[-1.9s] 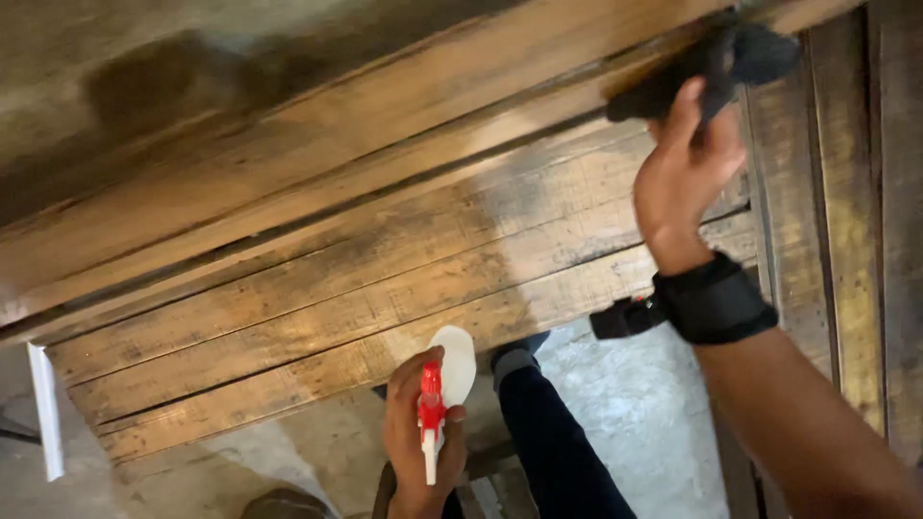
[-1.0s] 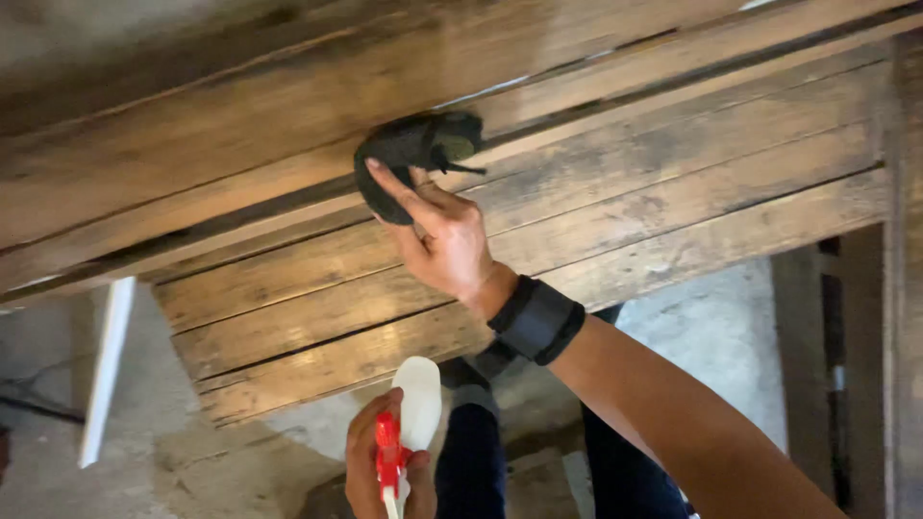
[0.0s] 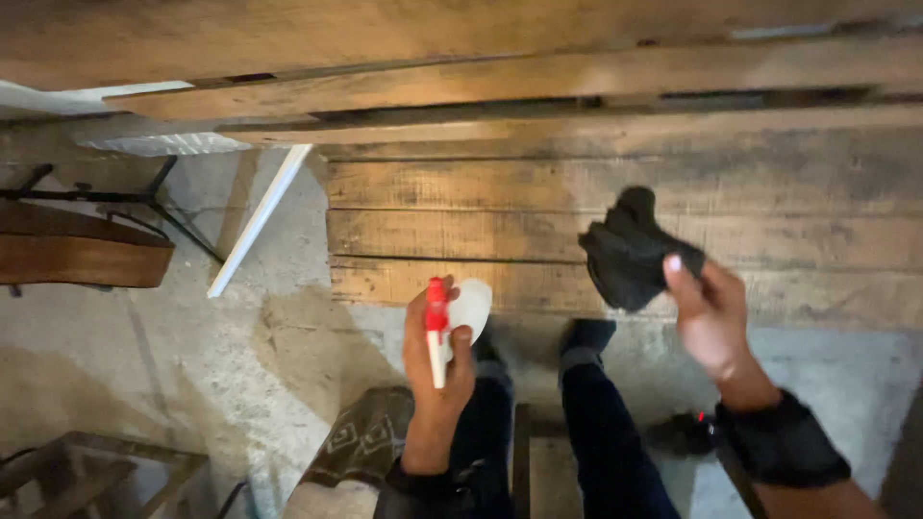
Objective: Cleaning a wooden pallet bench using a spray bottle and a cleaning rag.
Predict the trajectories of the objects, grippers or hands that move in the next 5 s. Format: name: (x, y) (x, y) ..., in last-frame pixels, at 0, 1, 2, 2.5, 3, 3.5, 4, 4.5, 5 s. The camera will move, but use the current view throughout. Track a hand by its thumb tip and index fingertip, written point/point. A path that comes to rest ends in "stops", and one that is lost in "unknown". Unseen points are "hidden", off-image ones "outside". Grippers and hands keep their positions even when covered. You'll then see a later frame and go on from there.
white spray bottle with red nozzle: (451, 320) (395, 287) (433, 325) (443, 334) (384, 341) (297, 348) (287, 351) (329, 344) (451, 316)
dark cleaning rag: (635, 254) (584, 253) (655, 235) (635, 249) (593, 174) (403, 166) (279, 160) (463, 158) (765, 134)
left hand: (465, 321)/(441, 285) (390, 274)/(384, 271) (454, 323)/(421, 315) (461, 333)/(434, 320) (413, 349)/(379, 314) (322, 361)/(295, 323) (312, 358)/(284, 325) (350, 354)/(324, 316) (474, 321)/(446, 288)
right hand: (669, 262)/(652, 251) (622, 279)/(607, 282) (692, 269)/(686, 240) (674, 280)/(679, 243) (610, 198)/(606, 178) (386, 193)/(386, 177) (264, 197)/(230, 150) (454, 198)/(442, 162) (730, 176)/(734, 147)

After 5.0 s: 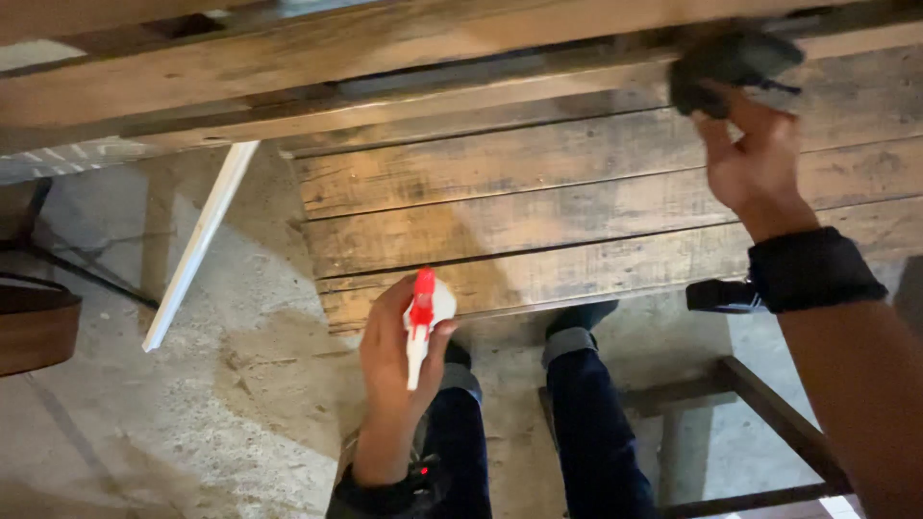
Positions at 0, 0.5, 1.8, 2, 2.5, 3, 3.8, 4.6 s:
white spray bottle with red nozzle: (427, 313) (584, 266) (669, 252) (665, 264) (570, 302) (545, 302) (609, 320) (750, 246)
dark cleaning rag: (728, 69) (786, 177) outside (913, 61) (693, 60) (599, 98) (836, 102) outside
left hand: (453, 315)/(417, 283) (614, 275)/(580, 240) (702, 273)/(685, 217) (696, 283)/(674, 232) (606, 315)/(548, 270) (578, 315)/(526, 272) (636, 332)/(594, 290) (771, 257)/(754, 229)
right hand: (697, 119)/(698, 88) (826, 211)/(812, 194) outside outside (649, 104)/(736, 55) (597, 146)/(586, 117) (871, 111)/(857, 108) outside

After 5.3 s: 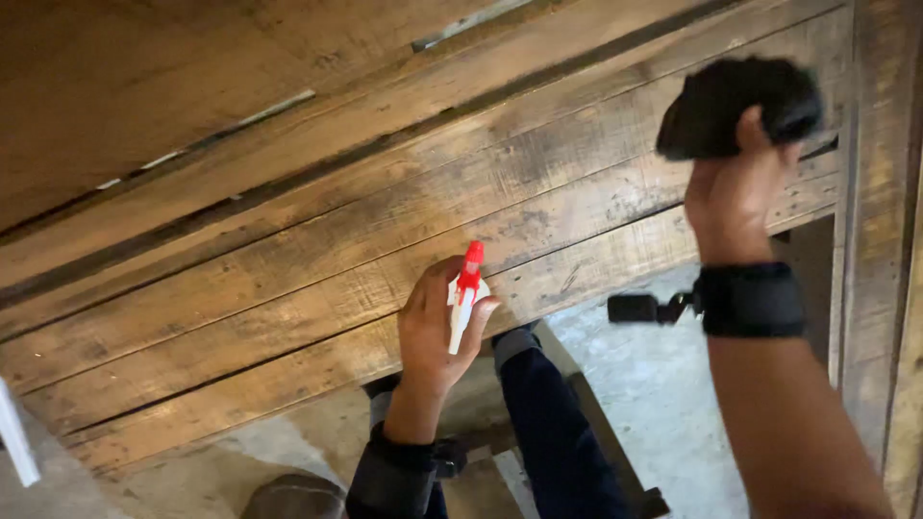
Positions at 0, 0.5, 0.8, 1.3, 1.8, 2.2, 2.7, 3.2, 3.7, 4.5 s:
white spray bottle with red nozzle: (466, 293) (458, 285) (362, 331) (240, 396) (259, 401) (388, 354) (509, 306) (485, 301) (491, 319) (544, 305)
dark cleaning rag: (738, 107) (650, 51) (491, 102) (255, 200) (354, 180) (603, 73) (678, 186) (662, 212) (687, 209) (862, 51)
left hand: (497, 297)/(466, 264) (484, 287)/(456, 250) (381, 325)/(353, 295) (262, 390)/(230, 361) (277, 394)/(251, 365) (412, 356)/(383, 323) (531, 312)/(516, 285) (514, 309)/(484, 277) (517, 327)/(488, 307) (581, 315)/(543, 269)
right hand: (746, 109)/(767, 73) (645, 69)/(655, 47) (484, 105)/(492, 86) (264, 223)/(254, 200) (384, 212)/(347, 192) (623, 89)/(604, 81) (720, 173)/(716, 159) (691, 214)/(694, 200) (720, 212)/(724, 189) outside/(922, 13)

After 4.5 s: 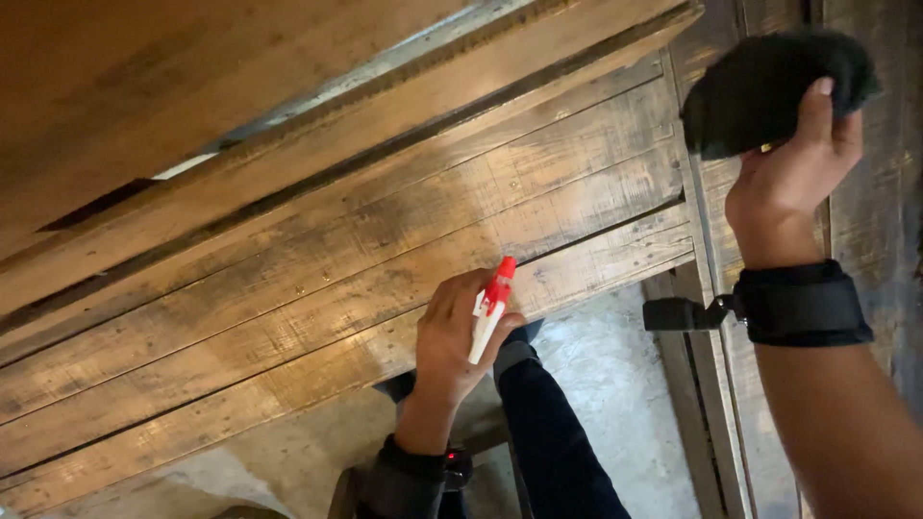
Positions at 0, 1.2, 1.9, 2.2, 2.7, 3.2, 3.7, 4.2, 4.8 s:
white spray bottle with red nozzle: (492, 307) (439, 316) (401, 343) (443, 322) (584, 280) (665, 246) (674, 240) (662, 262) (639, 306)
dark cleaning rag: (774, 92) (476, 118) (387, 159) (583, 82) (757, 172) (827, 195) (832, 192) (875, 168) (889, 159)
left hand: (526, 317)/(492, 274) (472, 317)/(432, 285) (425, 335)/(392, 313) (469, 318)/(433, 288) (612, 285)/(587, 240) (692, 248)/(661, 240) (709, 243)/(674, 233) (689, 268)/(662, 251) (656, 313)/(638, 292)
right hand: (822, 90)/(822, 63) (481, 147)/(475, 98) (412, 180)/(374, 166) (603, 110)/(582, 92) (805, 183)/(799, 168) (877, 208)/(870, 189) (889, 201)/(878, 191) outside outside

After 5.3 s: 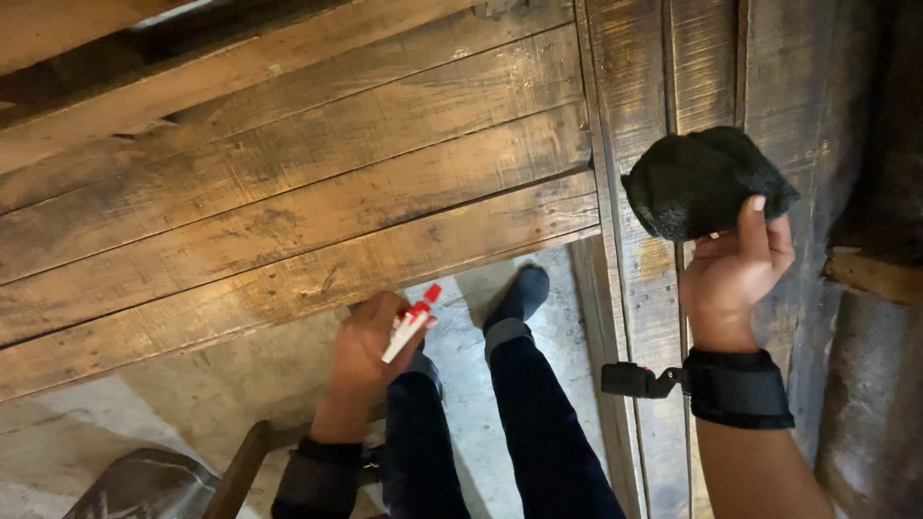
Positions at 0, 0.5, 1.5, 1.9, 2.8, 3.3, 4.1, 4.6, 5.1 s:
white spray bottle with red nozzle: (410, 324) (370, 309) (358, 314) (375, 312) (394, 306) (383, 309) (360, 320) (362, 314) (380, 315)
dark cleaning rag: (707, 182) (721, 163) (540, 21) (549, 124) (564, 106) (554, 63) (428, 51) (550, 56) (505, 142)
left hand: (433, 323)/(409, 314) (391, 298)/(362, 300) (396, 314)/(354, 280) (413, 311)/(374, 276) (428, 303)/(393, 269) (421, 307)/(382, 274) (395, 317)/(362, 282) (403, 308)/(365, 271) (411, 315)/(383, 271)
right hand: (758, 198)/(753, 175) (774, 173)/(771, 153) (530, 42)/(520, 4) (546, 181)/(519, 158) (557, 134)/(570, 111) (590, 14)/(601, 20) (436, 69)/(417, 22) (568, 44)/(565, 40) (496, 189)/(486, 143)

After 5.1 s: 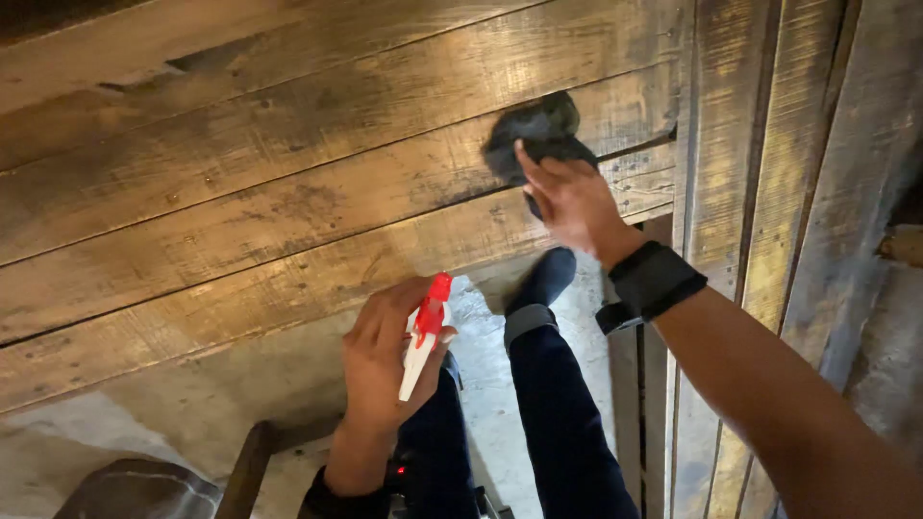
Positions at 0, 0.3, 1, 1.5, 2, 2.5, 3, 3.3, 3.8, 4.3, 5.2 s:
white spray bottle with red nozzle: (427, 330) (432, 333) (425, 322) (410, 339) (382, 328) (361, 316) (359, 323) (354, 324) (357, 334) (359, 340) (356, 330)
dark cleaning rag: (537, 141) (510, 212) (627, 172) (642, 180) (609, 165) (606, 189) (618, 183) (609, 180) (630, 68) (477, 78) (645, 46)
left hand: (457, 329)/(430, 284) (458, 330)/(431, 286) (449, 319)/(412, 281) (426, 331)/(397, 315) (407, 324)/(376, 305) (384, 317)/(360, 304) (380, 320)/(356, 301) (377, 320)/(347, 289) (382, 332)/(351, 302) (392, 341)/(358, 302) (384, 328)/(355, 287)
right hand: (526, 190)/(516, 143) (532, 256)/(490, 225) (642, 193)/(640, 164) (682, 190)/(674, 178) (645, 180)/(637, 151) (642, 213)/(637, 182) (651, 203)/(646, 179) (642, 197)/(632, 178) (659, 69)/(677, 57) (459, 127)/(453, 79) (666, 80)/(657, 30)

